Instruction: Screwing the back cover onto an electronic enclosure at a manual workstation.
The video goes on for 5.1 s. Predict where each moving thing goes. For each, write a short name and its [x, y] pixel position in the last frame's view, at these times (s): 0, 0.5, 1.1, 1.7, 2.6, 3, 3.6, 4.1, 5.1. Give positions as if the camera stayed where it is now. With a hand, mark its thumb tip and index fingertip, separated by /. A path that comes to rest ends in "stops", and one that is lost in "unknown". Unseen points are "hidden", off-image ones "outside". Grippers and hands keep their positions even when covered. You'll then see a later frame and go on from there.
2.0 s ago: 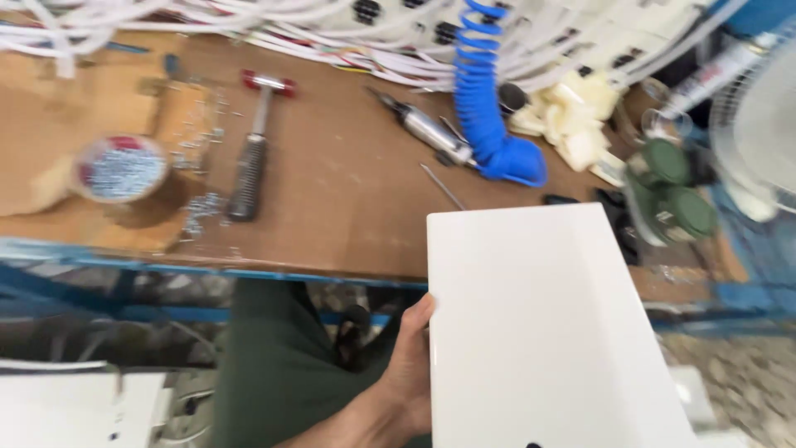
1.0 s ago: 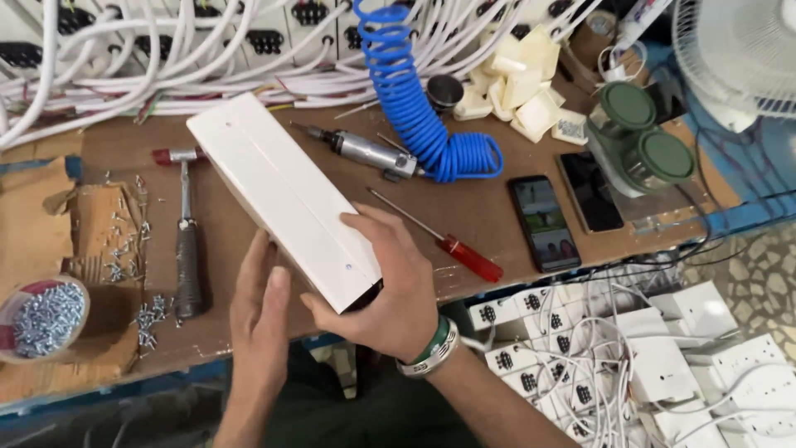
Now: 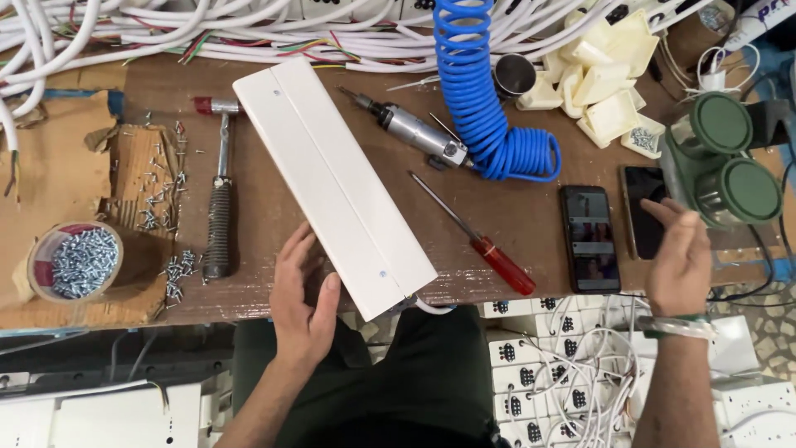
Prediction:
white metal electronic enclosure: [333, 187] [333, 187] [333, 187] [333, 187] [329, 188] [325, 165] stops
left hand: [333, 274]/[312, 232] [332, 274]/[313, 235] [333, 274]/[313, 234] [329, 274]/[310, 235] [351, 323]/[304, 228] [349, 299]/[303, 217] [355, 297]/[306, 222] [357, 297]/[307, 222] [357, 296]/[312, 234]
right hand: [677, 217]/[648, 208] [606, 278]/[598, 247] [616, 282]/[618, 248] [625, 281]/[622, 256] [345, 316]/[402, 246] [341, 290]/[404, 226] [496, 277]/[506, 250] [484, 273]/[496, 246] [479, 268]/[493, 245]

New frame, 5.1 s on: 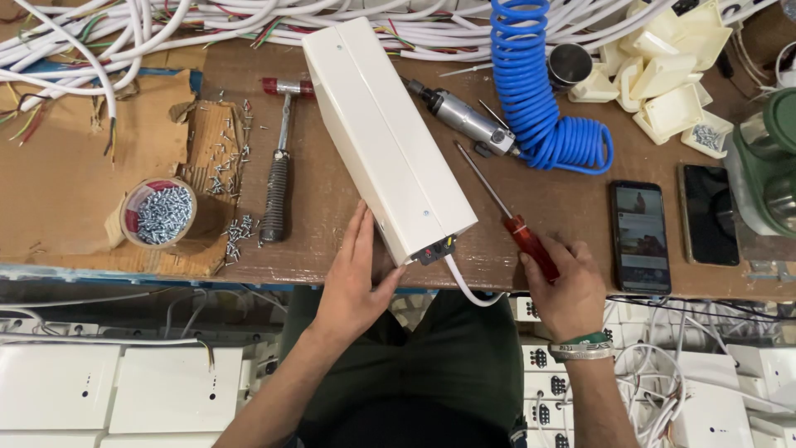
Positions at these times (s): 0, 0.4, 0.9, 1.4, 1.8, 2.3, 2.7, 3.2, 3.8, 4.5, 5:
small square cream plastic cover: [670, 112] [670, 112] [670, 112] [670, 112] [670, 112] [670, 112] [670, 112] [673, 84] [674, 86] [387, 311] [365, 338]
left hand: [401, 272]/[365, 207] [401, 270]/[368, 211] [402, 271]/[369, 211] [402, 267]/[372, 213] [400, 266]/[368, 211] [402, 268]/[370, 210] [389, 279]/[363, 220] [394, 277]/[370, 222] [392, 271]/[369, 217] [354, 326]/[370, 300] [184, 249]/[183, 230]
right hand: [525, 256]/[541, 234] [524, 256]/[540, 234] [522, 255]/[537, 234] [521, 254]/[537, 233] [520, 252]/[538, 229] [522, 254]/[540, 230] [523, 251]/[546, 232] [617, 110]/[641, 96] [690, 113]/[677, 105] [416, 331]/[405, 306] [384, 333]/[376, 321]

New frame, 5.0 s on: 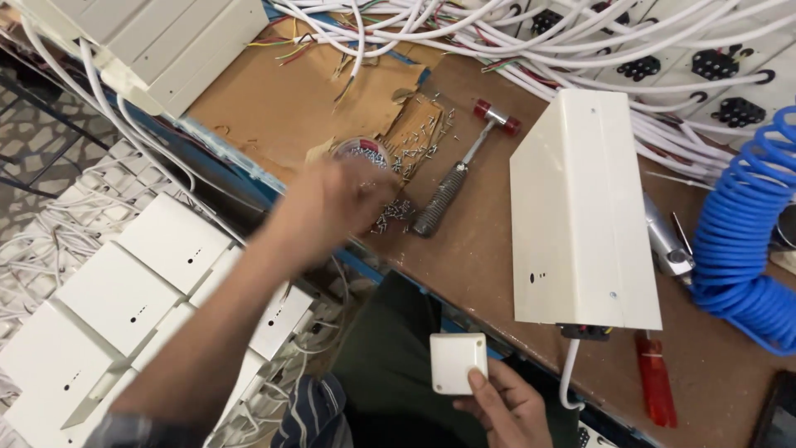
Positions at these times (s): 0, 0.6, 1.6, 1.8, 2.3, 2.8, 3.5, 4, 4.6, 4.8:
small square cream plastic cover: [458, 363] [481, 347] [480, 338] [481, 341] [485, 346] [490, 342] [521, 365] [527, 362] [544, 370] [544, 371]
small silver screw: hidden hidden [479, 279] [486, 290] [506, 319] [501, 319] [525, 344] [537, 341] [549, 349] [551, 350]
left hand: [384, 205]/[391, 189] [373, 157]/[372, 152] [469, 282]/[477, 273] [480, 298]/[489, 290] [490, 319]/[503, 309] [478, 314]/[487, 303] outside [503, 390]/[507, 379] [501, 394]/[499, 380] [503, 393]/[497, 360]
right hand: [479, 371]/[470, 353] [493, 361]/[480, 343] [494, 353]/[476, 338] [496, 354]/[479, 335] [495, 355]/[481, 338] [503, 358]/[488, 338] [525, 378]/[512, 360] [537, 376]/[522, 356] [544, 381]/[523, 367] [545, 384]/[526, 369]

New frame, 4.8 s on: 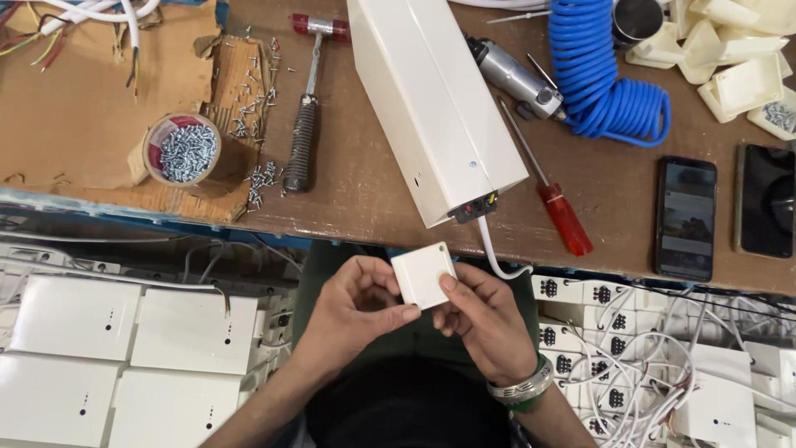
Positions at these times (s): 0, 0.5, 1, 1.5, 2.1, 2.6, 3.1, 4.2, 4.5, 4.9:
small square cream plastic cover: [425, 275] [419, 270] [446, 292] [446, 298] [449, 302] [452, 302] [447, 301] [451, 303] [473, 303] [477, 295]
small silver screw: [442, 248] [434, 242] [467, 267] [467, 275] [472, 278] [475, 279] [469, 280] [474, 283] [499, 284] [503, 274]
left hand: [411, 310]/[397, 283] [404, 276]/[409, 269] [431, 298]/[434, 289] [432, 300]/[437, 293] [435, 304]/[439, 298] [437, 303]/[442, 295] [433, 304]/[439, 293] [438, 302]/[446, 293] [459, 304]/[464, 293] [453, 281]/[470, 282]
right hand: [448, 280]/[432, 274] [525, 289]/[526, 272] [492, 306]/[486, 282] [546, 289]/[570, 268] [663, 241]/[705, 227] [715, 278]/[707, 251] [744, 277]/[733, 257] [714, 280]/[717, 268] [500, 306]/[500, 271] [495, 298]/[492, 265]

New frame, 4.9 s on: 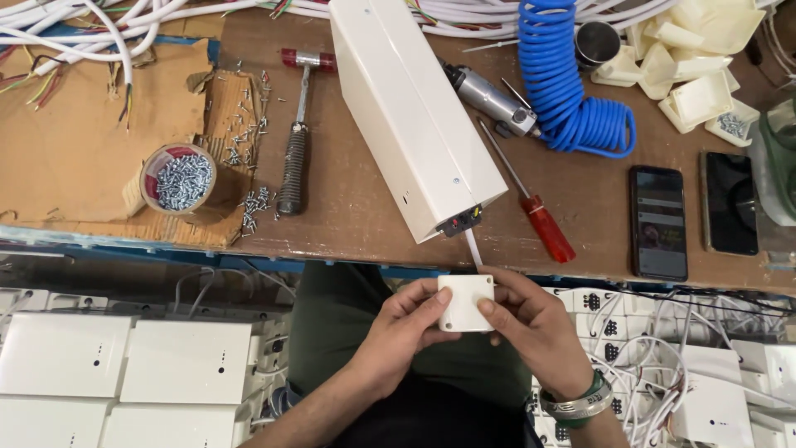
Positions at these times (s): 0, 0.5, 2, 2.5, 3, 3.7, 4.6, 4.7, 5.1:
small square cream plastic cover: [465, 302] [460, 321] [442, 308] [443, 299] [453, 286] stops
small silver screw: [489, 281] [476, 302] hidden hidden hidden hidden hidden hidden hidden
left hand: [441, 291]/[458, 291] [438, 294]/[469, 307] [423, 293]/[443, 299] [430, 289]/[443, 288] [438, 283]/[452, 284] [437, 281]/[452, 280] [436, 284]/[451, 283] [433, 284]/[448, 282] [440, 286]/[454, 284]
right hand: [482, 305]/[478, 273] [536, 292]/[569, 255] [672, 267]/[684, 224] [645, 268]/[660, 237] [436, 313]/[473, 253] [524, 252]/[548, 224] [693, 239]/[720, 212] [726, 251]/[754, 219] [694, 286]/[715, 257]

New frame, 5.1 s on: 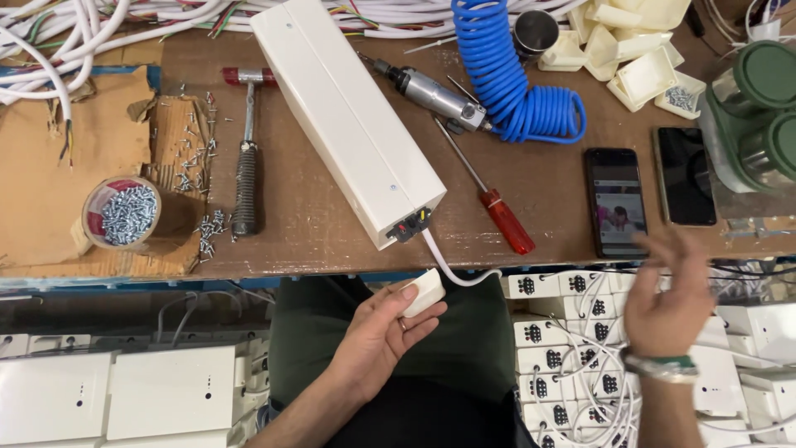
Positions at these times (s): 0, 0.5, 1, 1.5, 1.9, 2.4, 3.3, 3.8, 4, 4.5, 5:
right hand: [656, 263]/[673, 232] [636, 229]/[655, 193] [676, 253]/[695, 213] [533, 282]/[562, 242] [411, 320]/[446, 255] [551, 261]/[593, 223] [678, 226]/[701, 201] [663, 255]/[681, 231] [659, 253]/[679, 230] stops

